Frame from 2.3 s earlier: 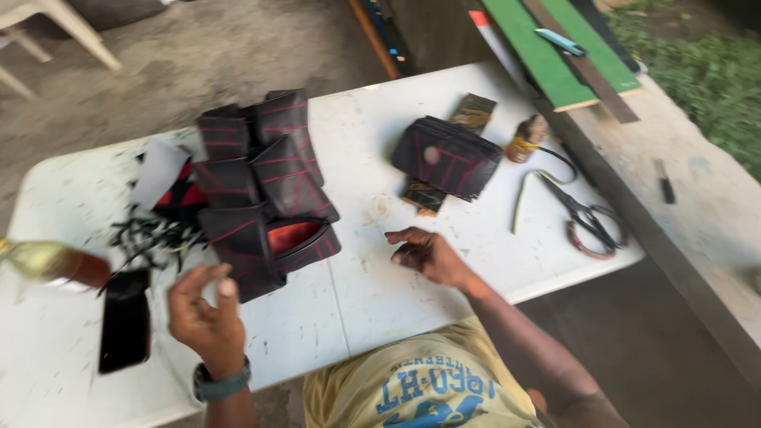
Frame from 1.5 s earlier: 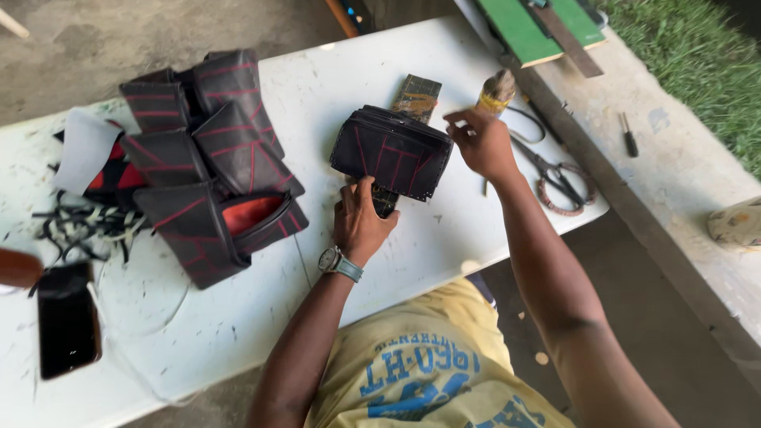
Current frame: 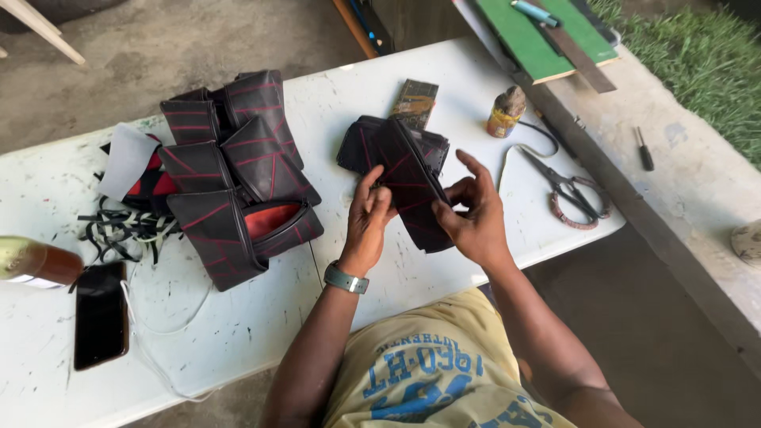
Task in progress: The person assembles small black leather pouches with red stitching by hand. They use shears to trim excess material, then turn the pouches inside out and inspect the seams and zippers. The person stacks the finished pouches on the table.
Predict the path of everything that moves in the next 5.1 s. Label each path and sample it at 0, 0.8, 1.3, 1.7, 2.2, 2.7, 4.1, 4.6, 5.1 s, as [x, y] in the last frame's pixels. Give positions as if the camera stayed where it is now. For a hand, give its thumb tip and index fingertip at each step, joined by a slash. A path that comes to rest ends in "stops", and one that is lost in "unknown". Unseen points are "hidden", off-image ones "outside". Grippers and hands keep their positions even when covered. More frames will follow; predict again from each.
black leather zip pouch with red stitching: [410, 184] [403, 226] [403, 287] [445, 360] [488, 228] [391, 188] [425, 189] [429, 185] [416, 197]
left hand: [384, 204]/[379, 179] [396, 225]/[379, 185] [401, 310]/[425, 276] [420, 338]/[411, 324] [452, 216]/[448, 196] [368, 188]/[363, 200] [421, 234]/[410, 181] [416, 221]/[411, 183] [401, 210]/[397, 195]
right hand: [437, 208]/[461, 157] [444, 201]/[446, 197] [437, 265]/[448, 246] [418, 309]/[413, 309] [453, 206]/[435, 190] [409, 270]/[401, 225] [462, 223]/[438, 224] [463, 214]/[436, 229] [443, 241]/[437, 255]

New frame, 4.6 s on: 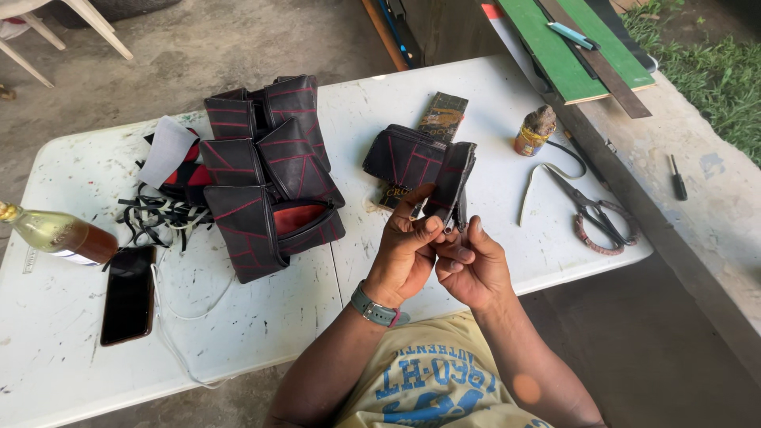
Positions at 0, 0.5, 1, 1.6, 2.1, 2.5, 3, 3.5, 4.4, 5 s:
black leather zip pouch with red stitching: [449, 188] [436, 199] [427, 230] [415, 261] [413, 299] [414, 301] [424, 296] [420, 294] [393, 281] [404, 279]
left hand: [433, 222]/[431, 185] [420, 211]/[416, 197] [414, 225]/[414, 211] [445, 292]/[428, 209] [439, 339]/[452, 250] [440, 345]/[456, 262] [422, 323]/[451, 241] [425, 284]/[431, 245] [395, 261]/[401, 227] [406, 268]/[419, 238]
right hand: [481, 220]/[453, 233] [459, 245]/[452, 259] [450, 231]/[457, 217] [438, 301]/[451, 295] [462, 324]/[456, 306] [447, 325]/[446, 316] [445, 276]/[449, 278] [443, 261]/[440, 257] [407, 247]/[406, 237] [429, 262]/[415, 249]

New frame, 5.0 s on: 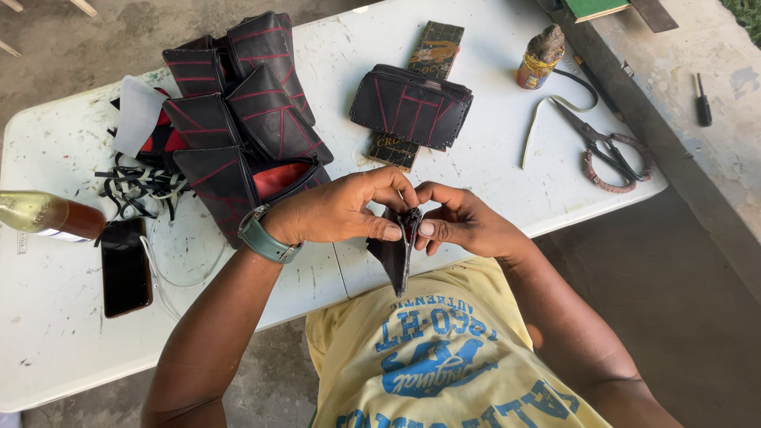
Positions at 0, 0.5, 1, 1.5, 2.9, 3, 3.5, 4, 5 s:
black leather zip pouch with red stitching: [397, 247] [390, 226] [379, 232] [383, 236] [397, 223] [398, 224] [396, 232] [423, 279] [432, 232]
left hand: [397, 236]/[411, 203] [372, 226]/[363, 216] [380, 212]/[377, 208] [381, 204]/[374, 206] [400, 208]/[404, 196] [404, 208]/[402, 197] [401, 210]/[400, 199] [367, 178]/[373, 180] [408, 170]/[413, 175]
right hand: [422, 228]/[409, 214] [411, 225]/[424, 220] [400, 229]/[398, 217] [394, 242]/[392, 237] [396, 225]/[395, 205] [396, 226]/[395, 209] [403, 229]/[401, 207] [461, 217]/[436, 204] [440, 170]/[430, 150]

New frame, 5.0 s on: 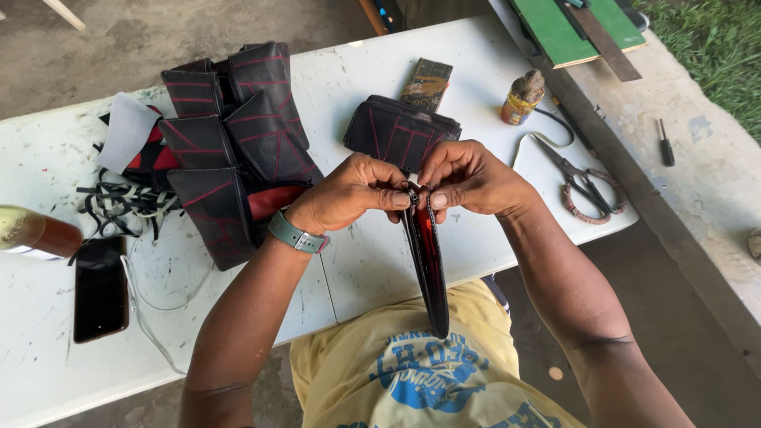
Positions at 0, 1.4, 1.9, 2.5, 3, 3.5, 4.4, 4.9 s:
black leather zip pouch with red stitching: [426, 262] [436, 268] [438, 268] [437, 267] [435, 265] [433, 272] [410, 244] [408, 240]
left hand: [404, 200]/[409, 205] [424, 210]/[426, 209] [427, 212]/[425, 214] [423, 213]/[429, 210] [424, 208]/[428, 209] [417, 210]/[427, 214] [392, 191]/[389, 179] [383, 204]/[384, 193]
right hand: [435, 201]/[426, 182] [444, 218]/[431, 188] [444, 219]/[430, 192] [446, 215]/[433, 187] [443, 211]/[434, 196] [451, 250]/[453, 241] [504, 212]/[514, 225] [441, 278]/[447, 249]

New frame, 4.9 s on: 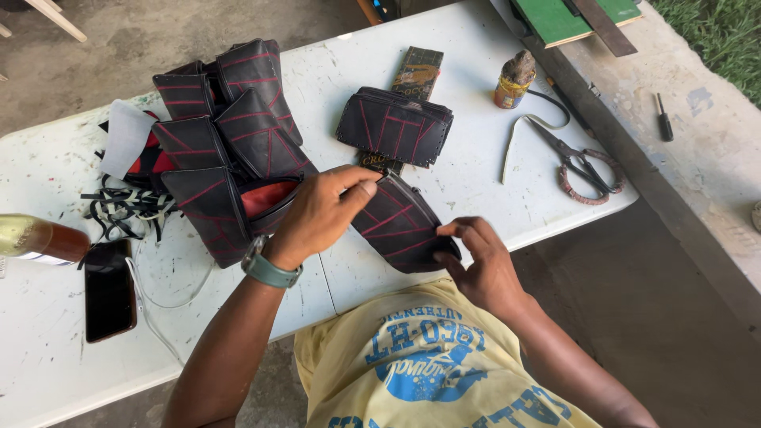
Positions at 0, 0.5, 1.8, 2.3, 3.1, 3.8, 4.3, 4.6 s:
black leather zip pouch with red stitching: [402, 224] [400, 241] [429, 260] [432, 285] [432, 291] [435, 283] stops
left hand: [374, 188]/[375, 178] [390, 222]/[388, 207] [428, 237]/[441, 209] [430, 266]/[430, 250] [430, 272]/[426, 267] [437, 273]/[434, 267] [435, 273]/[425, 271] [435, 268]/[422, 266]
right hand: [437, 260]/[442, 230] [430, 239]/[435, 210] [450, 238]/[452, 219] [452, 270]/[450, 230] [449, 276]/[447, 241] [458, 272]/[458, 242] [452, 275]/[466, 245] [449, 273]/[463, 250]

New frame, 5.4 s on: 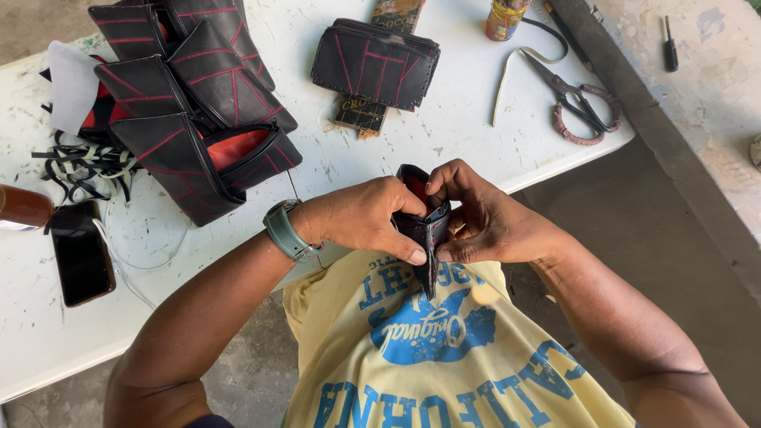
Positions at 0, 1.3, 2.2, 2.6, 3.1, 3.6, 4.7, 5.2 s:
black leather zip pouch with red stitching: [424, 232] [410, 153] [403, 156] [407, 133] [397, 119] [405, 116] [416, 107] [406, 115]
left hand: [416, 263]/[397, 240] [396, 176]/[415, 167] [441, 193]/[380, 103] [399, 153]/[365, 82] [396, 133]/[377, 66] [409, 145]/[371, 69] [417, 153]/[372, 63] [404, 157]/[367, 73]
right hand: [439, 258]/[425, 191] [420, 170]/[434, 119] [441, 127]/[425, 109] [448, 152]/[439, 110] [429, 140]/[434, 100] [420, 143]/[449, 100] [413, 143]/[468, 93] [412, 171]/[441, 81]

